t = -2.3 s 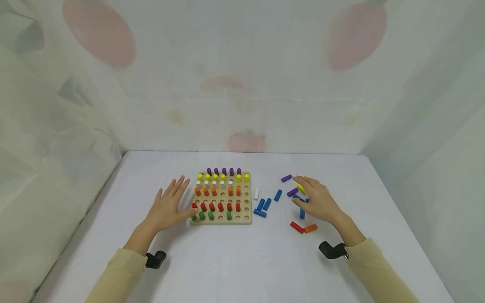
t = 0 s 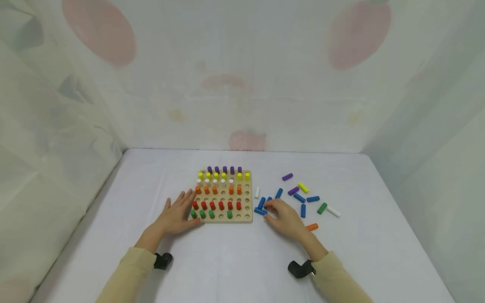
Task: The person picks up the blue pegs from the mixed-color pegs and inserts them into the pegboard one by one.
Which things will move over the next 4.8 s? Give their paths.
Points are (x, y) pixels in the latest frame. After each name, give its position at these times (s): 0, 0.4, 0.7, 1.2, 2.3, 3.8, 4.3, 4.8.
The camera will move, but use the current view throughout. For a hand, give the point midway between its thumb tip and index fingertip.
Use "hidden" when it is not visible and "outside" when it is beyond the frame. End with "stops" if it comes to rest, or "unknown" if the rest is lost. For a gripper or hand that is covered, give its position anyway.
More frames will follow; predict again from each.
blue wooden peg: (261, 211) (261, 211) (260, 212) (260, 211) (266, 205) (249, 192) (239, 188) (225, 189)
right hand: (259, 213) (257, 213) (255, 214) (254, 213) (257, 206) (243, 192) (232, 189) (218, 189)

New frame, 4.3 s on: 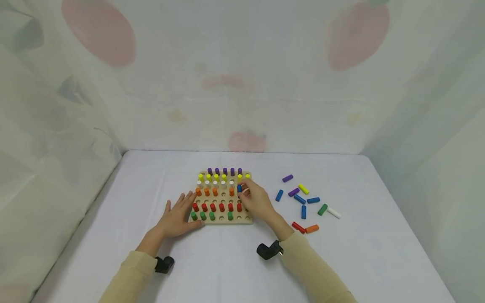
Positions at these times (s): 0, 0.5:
blue wooden peg: (239, 189) (226, 190)
right hand: (232, 190) (219, 190)

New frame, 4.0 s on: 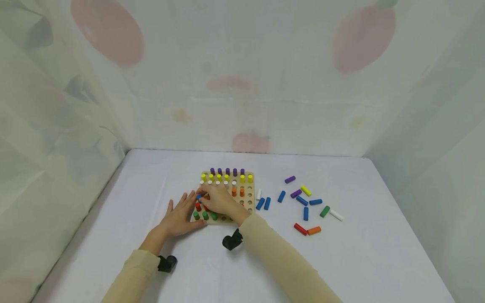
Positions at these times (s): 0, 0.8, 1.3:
right hand: (191, 197) (200, 192) (221, 187)

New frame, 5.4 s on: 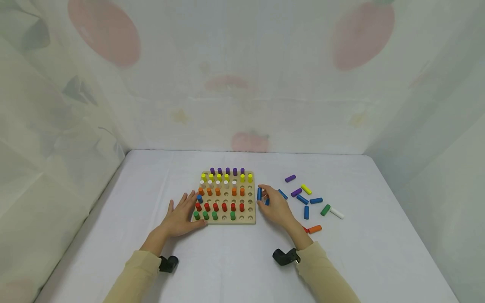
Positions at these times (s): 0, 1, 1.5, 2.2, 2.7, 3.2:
blue wooden peg: (259, 194) (254, 194) (250, 192) (243, 191) (235, 192) (226, 191)
right hand: (253, 195) (247, 195) (243, 192) (238, 194) (232, 192) (221, 188)

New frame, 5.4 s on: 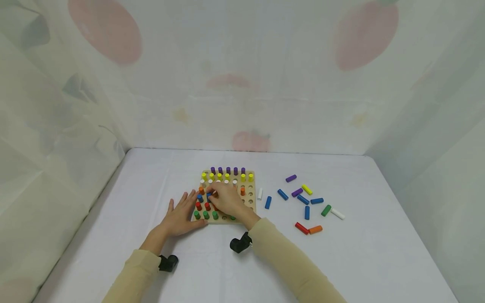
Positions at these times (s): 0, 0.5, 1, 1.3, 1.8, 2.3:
right hand: (201, 196) (201, 197) (201, 198) (201, 196) (206, 194) (219, 191)

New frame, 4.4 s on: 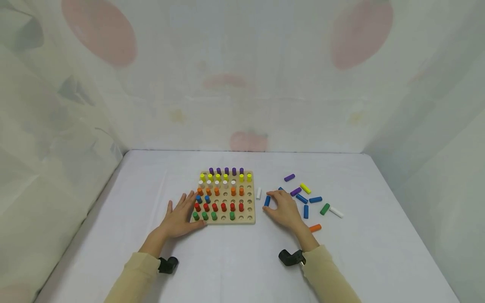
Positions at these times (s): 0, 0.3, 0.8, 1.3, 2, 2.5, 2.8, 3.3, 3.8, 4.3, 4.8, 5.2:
blue wooden peg: (268, 201) (267, 201) (268, 199) (264, 193) (261, 192) (259, 193) (259, 194) (254, 192) (248, 191) (239, 191) (230, 193) (223, 196)
right hand: (260, 202) (261, 203) (261, 201) (256, 194) (254, 193) (252, 193) (252, 191) (248, 190) (242, 190) (233, 191) (223, 193) (216, 196)

